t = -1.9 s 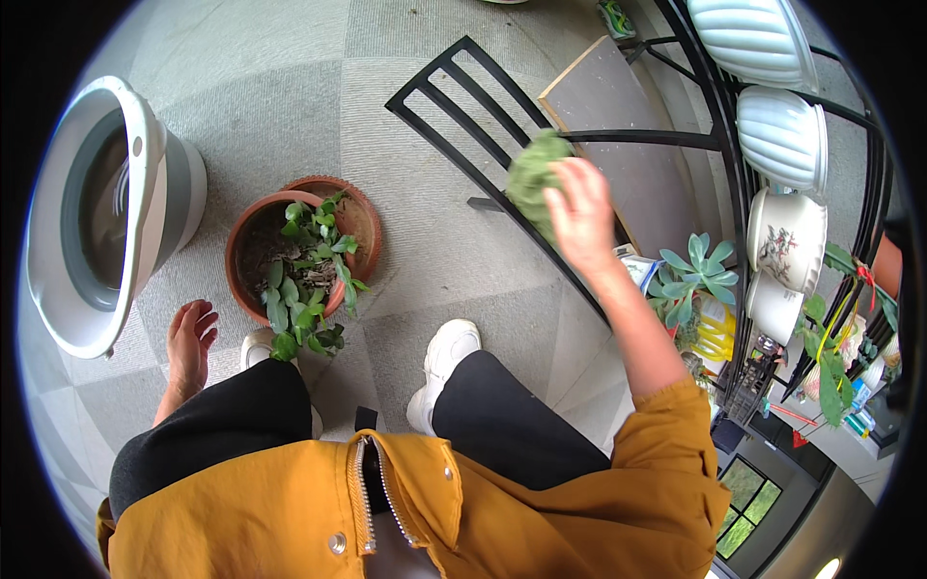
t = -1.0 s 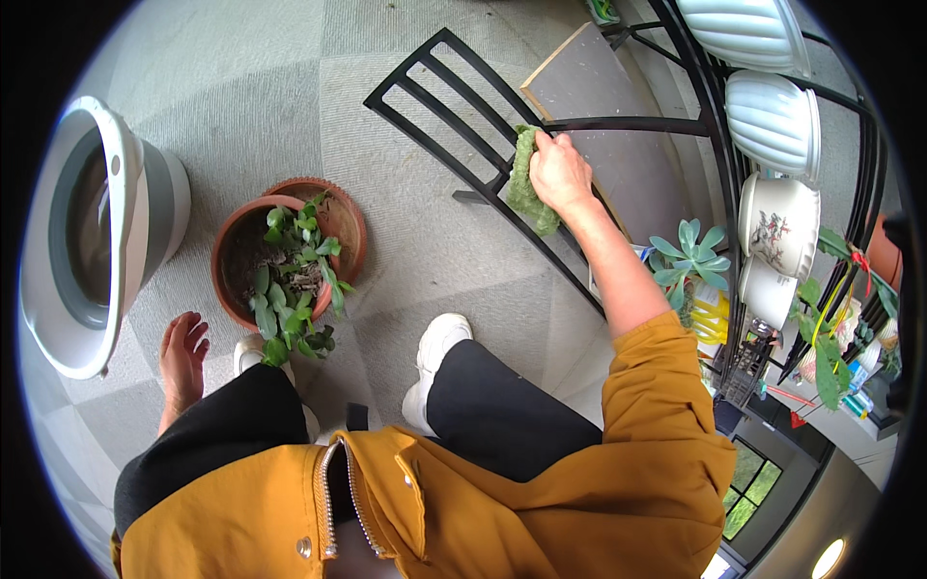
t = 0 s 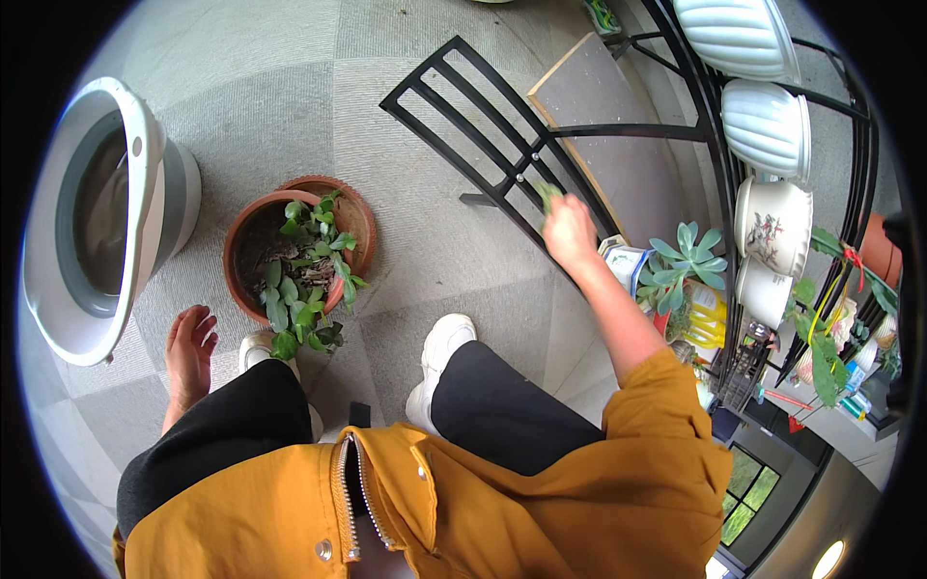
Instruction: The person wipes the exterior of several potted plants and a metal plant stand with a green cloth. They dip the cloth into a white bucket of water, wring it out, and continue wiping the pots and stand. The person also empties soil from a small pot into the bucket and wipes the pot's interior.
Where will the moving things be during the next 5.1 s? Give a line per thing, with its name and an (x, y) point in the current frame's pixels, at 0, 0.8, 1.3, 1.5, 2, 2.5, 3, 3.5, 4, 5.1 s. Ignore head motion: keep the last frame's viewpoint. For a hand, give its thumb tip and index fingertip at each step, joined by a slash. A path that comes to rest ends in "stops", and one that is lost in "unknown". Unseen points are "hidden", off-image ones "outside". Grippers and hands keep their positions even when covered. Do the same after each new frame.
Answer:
green cloth: (549, 197) (559, 224) (395, 186) (556, 211) (518, 143) (461, 63) (519, 185) (455, 292) (439, 268) (446, 280)
terracotta pot with leafy cactus: (285, 259) (285, 259) (285, 259) (285, 259) (285, 259) (285, 259) (285, 259) (285, 259) (283, 258) (311, 246)
terracotta saucer: (345, 224) (345, 224) (345, 224) (345, 224) (345, 224) (345, 224) (345, 224) (345, 224) (345, 224) (395, 251)
right hand: (556, 213)/(555, 205) (578, 226)/(574, 213) (450, 182)/(456, 153) (578, 227)/(595, 204) (512, 142)/(527, 114) (426, 87)/(433, 60) (495, 221)/(492, 201) (477, 263)/(489, 271) (399, 249)/(395, 254) (408, 253)/(402, 256)

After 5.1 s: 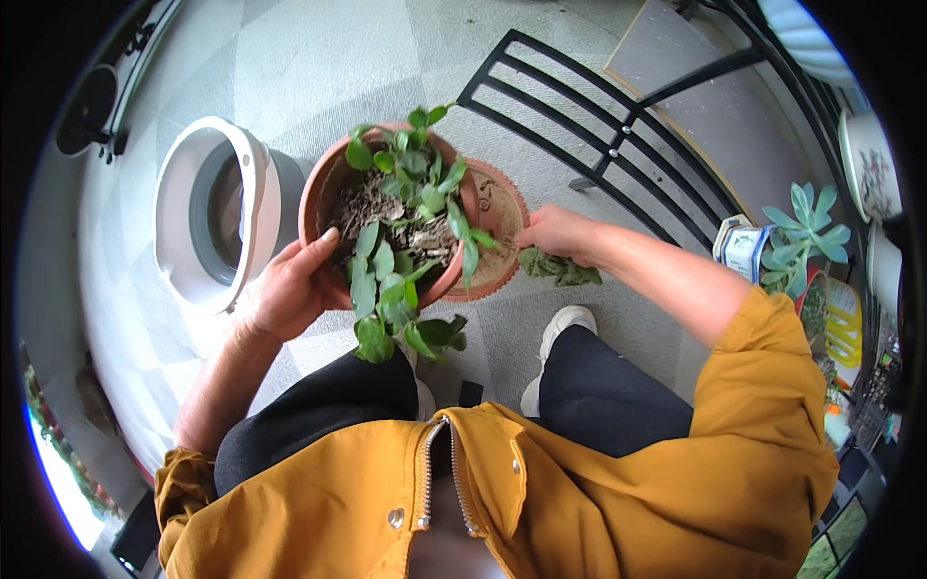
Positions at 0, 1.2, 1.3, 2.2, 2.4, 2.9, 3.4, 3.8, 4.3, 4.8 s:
green cloth: (556, 266) (607, 286) (624, 304) (699, 289) (689, 276) (712, 328) (749, 317) (757, 330) (766, 370) (729, 350)
terracotta pot with leafy cactus: (387, 220) (545, 71) stops
terracotta saucer: (488, 232) (597, 131) stops
blue and white pot with succulent: (749, 250) (749, 250) (749, 250) (732, 230) (722, 220) stops
beige cactus pot with red rim: (811, 301) (811, 301) (811, 301) (811, 301) (811, 301) (811, 301) (798, 306) (793, 304) (790, 325) (799, 334)
left hand: (325, 227)/(354, 238) (490, 53)/(496, 79) (495, 50)/(496, 80) (453, 8)/(456, 39) (434, 14)/(438, 42) (417, 11)/(420, 35) (432, 24)/(434, 39) (427, 26)/(429, 46) (414, 14)/(445, 50) (451, 26)/(484, 64)
right hand: (514, 239)/(512, 243) (596, 240)/(590, 247) (630, 253)/(622, 262) (732, 256)/(727, 247) (722, 241)/(716, 234) (753, 310)/(742, 306) (788, 313)/(781, 302) (790, 320)/(785, 309) (791, 356)/(788, 350) (763, 315)/(748, 307)

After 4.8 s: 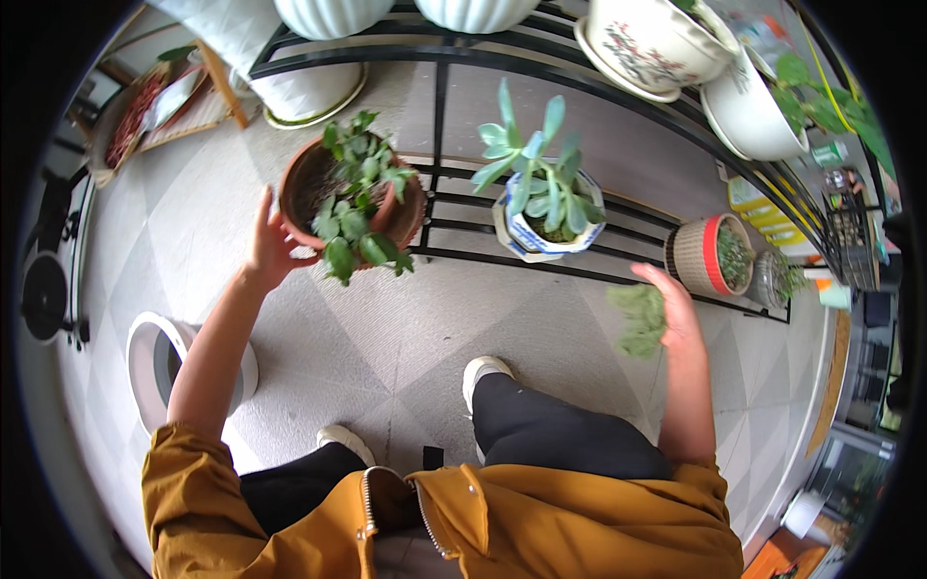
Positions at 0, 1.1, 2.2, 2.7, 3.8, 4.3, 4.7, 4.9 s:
green cloth: (637, 318) (638, 294) (729, 286) (738, 296) (714, 318) (686, 304) (698, 307) (714, 312)
blue and white pot with succulent: (549, 211) (606, 233) stops
beige cactus pot with red rim: (710, 255) (710, 255) (710, 255) (710, 255) (716, 255) (709, 256) (715, 258) (726, 264)
small gray ribbed pot with plant: (771, 279) (771, 279) (766, 275) (767, 278) (789, 295) stops
left hand: (264, 192)/(308, 202) (280, 188)/(317, 196) (194, 217)/(192, 203) (190, 226)/(184, 215) (187, 233)/(193, 237) (202, 215)/(206, 215) (192, 224)/(196, 229) (196, 228)/(202, 235)
right hand: (652, 266)/(636, 269) (636, 249)/(633, 242) (762, 288)/(750, 282) (769, 296)/(758, 295) (728, 289)/(719, 274) (709, 281)/(705, 268) (719, 285)/(712, 277) (735, 288)/(727, 284)

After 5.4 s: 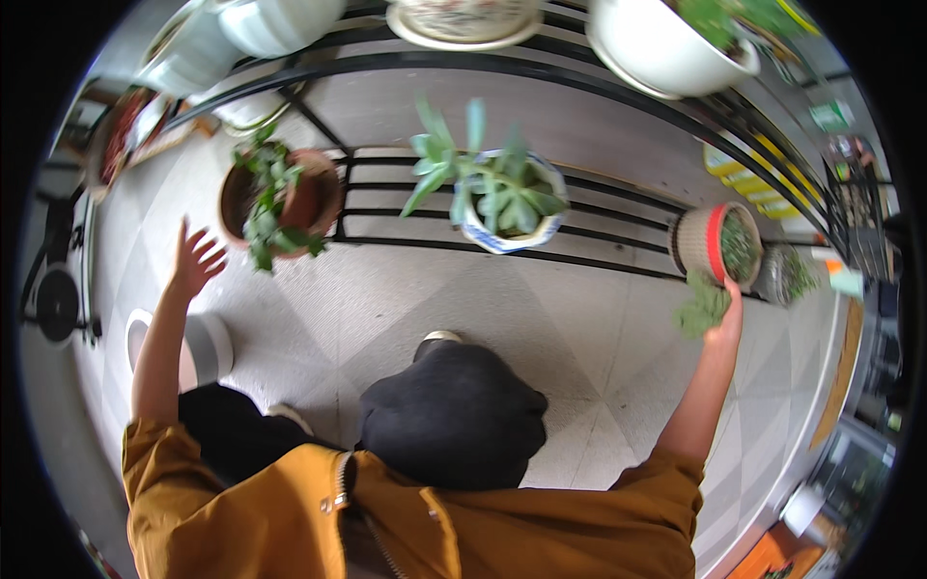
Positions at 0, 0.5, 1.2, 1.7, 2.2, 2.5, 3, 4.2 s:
green cloth: (701, 305) (508, 292) (514, 301) (116, 310) (148, 325) (158, 329) (169, 333) (169, 345)
left hand: (185, 220)/(207, 229) (218, 189)/(264, 191) (198, 196)/(207, 205) (83, 299)/(91, 295) (170, 368)/(159, 350) (171, 332)/(188, 324) (170, 322)/(177, 315) (154, 332)/(164, 327)
right hand: (717, 275)/(704, 272) (523, 243)/(509, 241) (518, 264)/(512, 274) (95, 293)/(99, 289) (222, 363)/(224, 356) (214, 344)/(217, 340) (161, 339)/(167, 333) (166, 338)/(165, 329)

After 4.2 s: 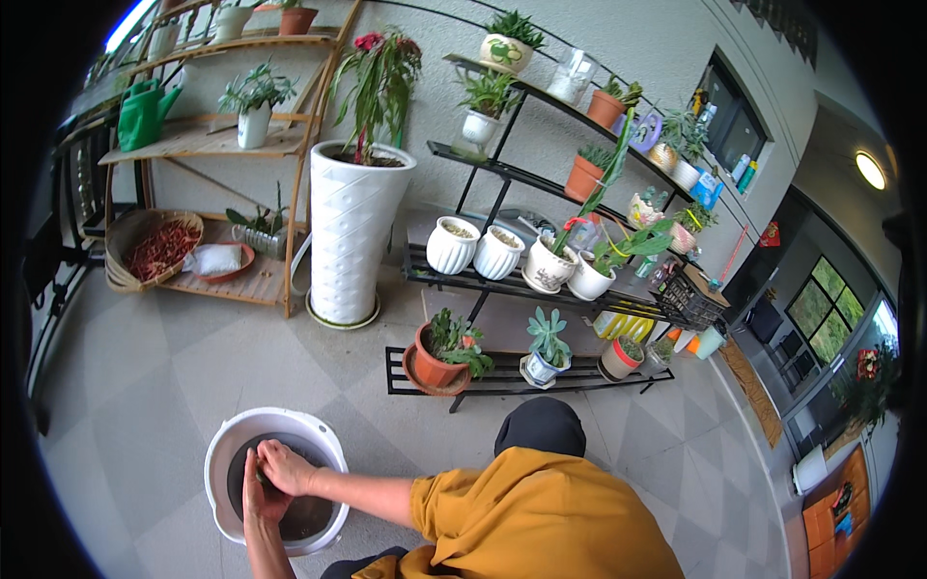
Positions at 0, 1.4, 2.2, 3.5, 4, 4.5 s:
green cloth: (265, 475) (259, 485) hidden (398, 411) (409, 404) (413, 395)
left hand: (249, 452)/(268, 451) (267, 496)/(254, 486) (216, 488)/(224, 473) (386, 396)/(396, 400) (391, 392)/(387, 401) (394, 390)/(391, 400)
right hand: (261, 465)/(258, 457) (276, 494)/(261, 474) (220, 487)/(218, 480) (468, 301)/(472, 296) (482, 295)/(478, 288) (486, 288)/(480, 288)

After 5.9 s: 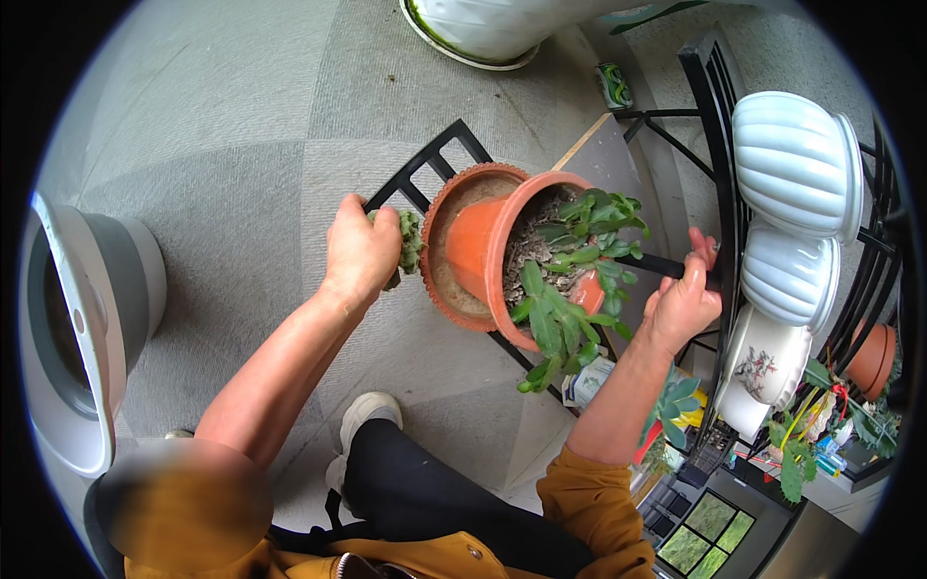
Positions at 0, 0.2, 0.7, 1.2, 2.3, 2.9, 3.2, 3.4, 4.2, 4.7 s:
green cloth: (406, 243) (404, 243) (401, 242) (378, 239) hidden hidden hidden hidden (155, 204) hidden
white and gray bucket: (87, 326) (87, 326) (87, 326) (87, 326) (87, 326) (87, 326) (87, 326) (87, 326) (52, 290) hidden
right hand: (695, 253)/(690, 238) (695, 249)/(689, 236) (698, 247)/(692, 235) (678, 238)/(678, 234) unknown

